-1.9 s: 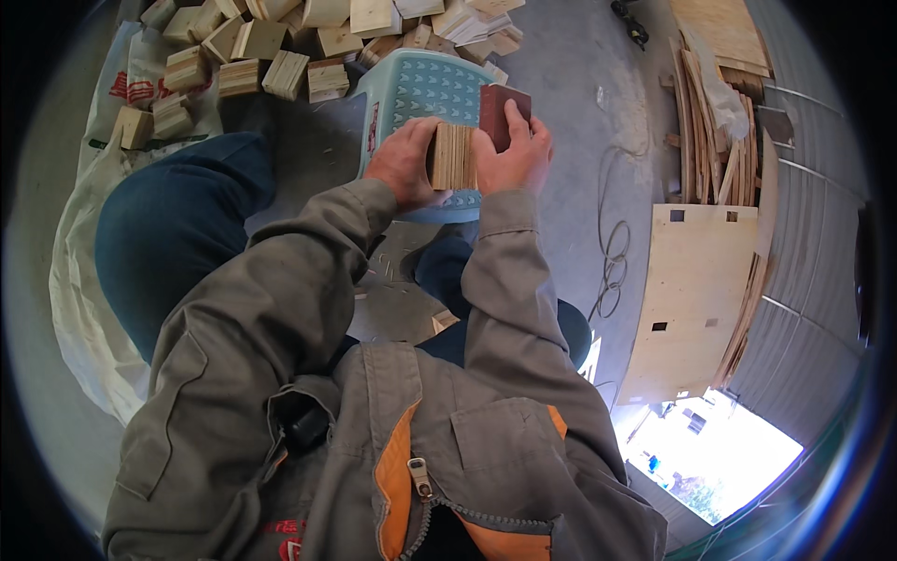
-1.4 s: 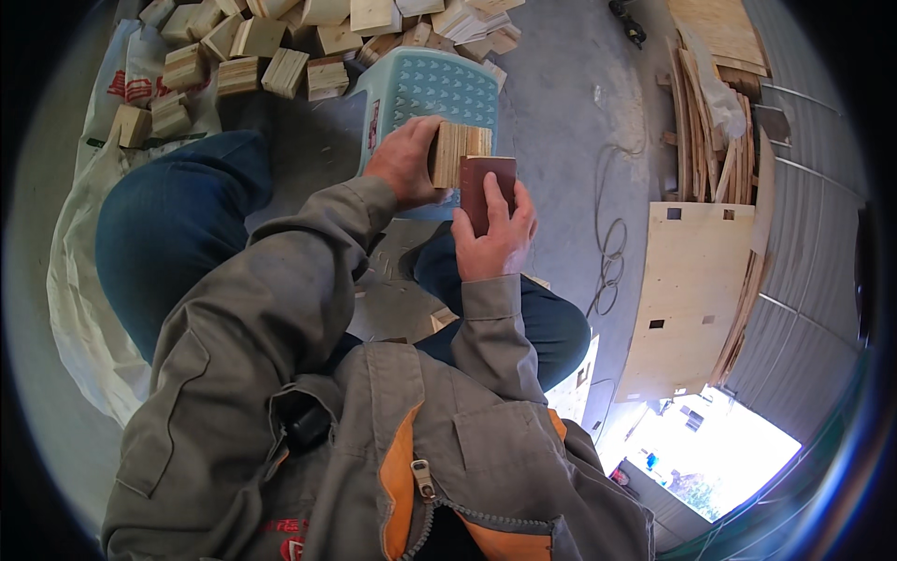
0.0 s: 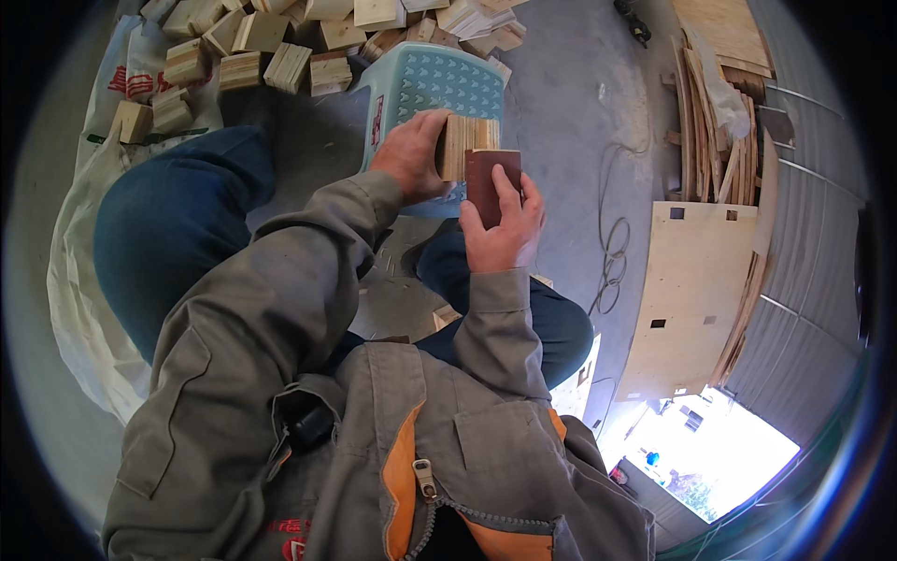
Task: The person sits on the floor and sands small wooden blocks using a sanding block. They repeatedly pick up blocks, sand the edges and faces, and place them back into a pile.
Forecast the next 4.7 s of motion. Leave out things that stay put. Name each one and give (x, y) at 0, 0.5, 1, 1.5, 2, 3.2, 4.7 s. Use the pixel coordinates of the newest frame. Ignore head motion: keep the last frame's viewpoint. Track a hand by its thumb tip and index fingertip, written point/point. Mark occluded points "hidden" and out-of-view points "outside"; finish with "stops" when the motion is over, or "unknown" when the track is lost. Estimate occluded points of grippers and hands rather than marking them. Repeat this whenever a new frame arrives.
reddish-brown sanding block: (492, 184) (496, 107) (492, 156) (493, 135) (497, 132) (485, 115) (469, 159)
small layered plywood block: (467, 144) (461, 147) (457, 149) (456, 145) (459, 149) (452, 157) (488, 131)
right hand: (467, 207)/(497, 168) (478, 126)/(502, 90) (468, 182)/(497, 143) (473, 158)/(500, 120) (471, 157)/(501, 119) (459, 140)/(486, 101) (442, 186)/(473, 142)

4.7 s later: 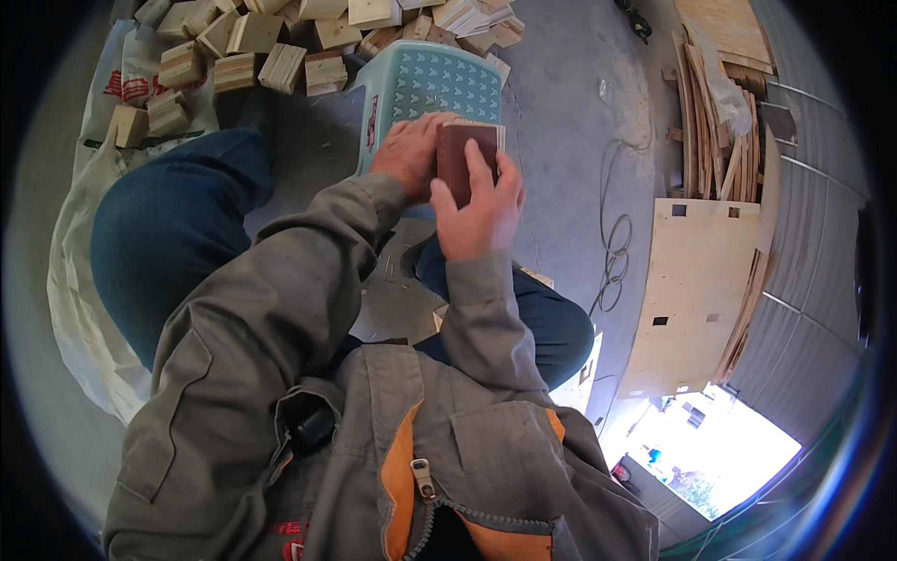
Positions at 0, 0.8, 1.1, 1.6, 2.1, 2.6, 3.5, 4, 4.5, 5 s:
reddish-brown sanding block: (465, 160) (463, 87) (465, 103) (459, 173) (467, 87) (468, 133) (473, 98) (468, 174) (473, 149) (474, 115)
right hand: (437, 188)/(469, 143) (441, 110)/(471, 75) (439, 128)/(470, 89) (432, 203)/(463, 158) (446, 110)/(476, 75) (440, 164)/(473, 119) (449, 122)/(477, 86) (441, 203)/(473, 158) (449, 174)/(477, 132) (448, 142)/(477, 101)

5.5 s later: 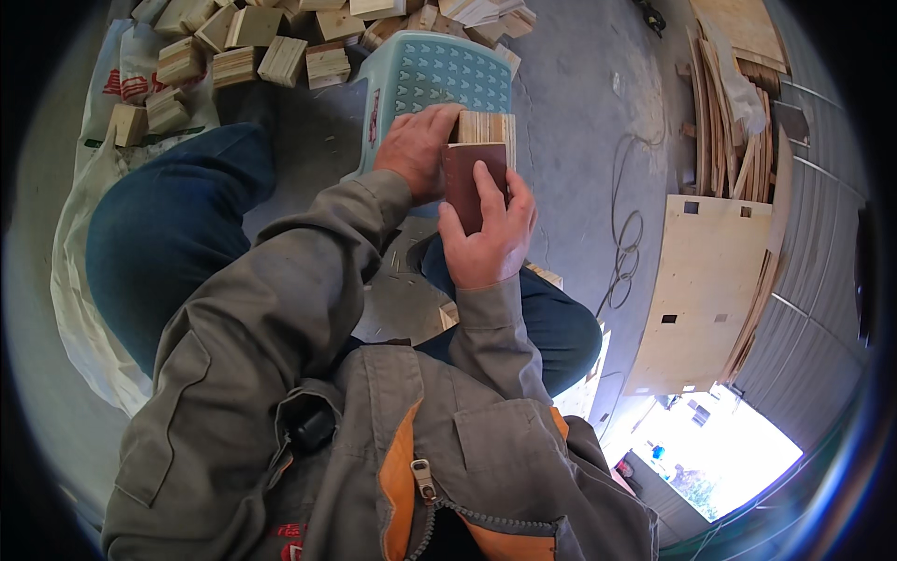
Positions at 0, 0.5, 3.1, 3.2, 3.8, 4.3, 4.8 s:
reddish-brown sanding block: (474, 182) (478, 101) (480, 233) (479, 235) (494, 222) (511, 98) (483, 227)
small layered plywood block: (485, 135) hidden (466, 157) (466, 161) (463, 161) (459, 163) (473, 158)
left hand: (460, 158)/(463, 111) (452, 150)/(457, 104) (427, 199)/(461, 150) (420, 206)/(456, 156) (443, 195)/(450, 129) (444, 195)/(443, 137) (443, 193)/(448, 143)
right hand: (448, 212)/(479, 166) (457, 128)/(487, 86) (458, 255)/(498, 225) (456, 257)/(495, 225) (461, 244)/(500, 213) (492, 115)/(519, 87) (455, 252)/(490, 217)

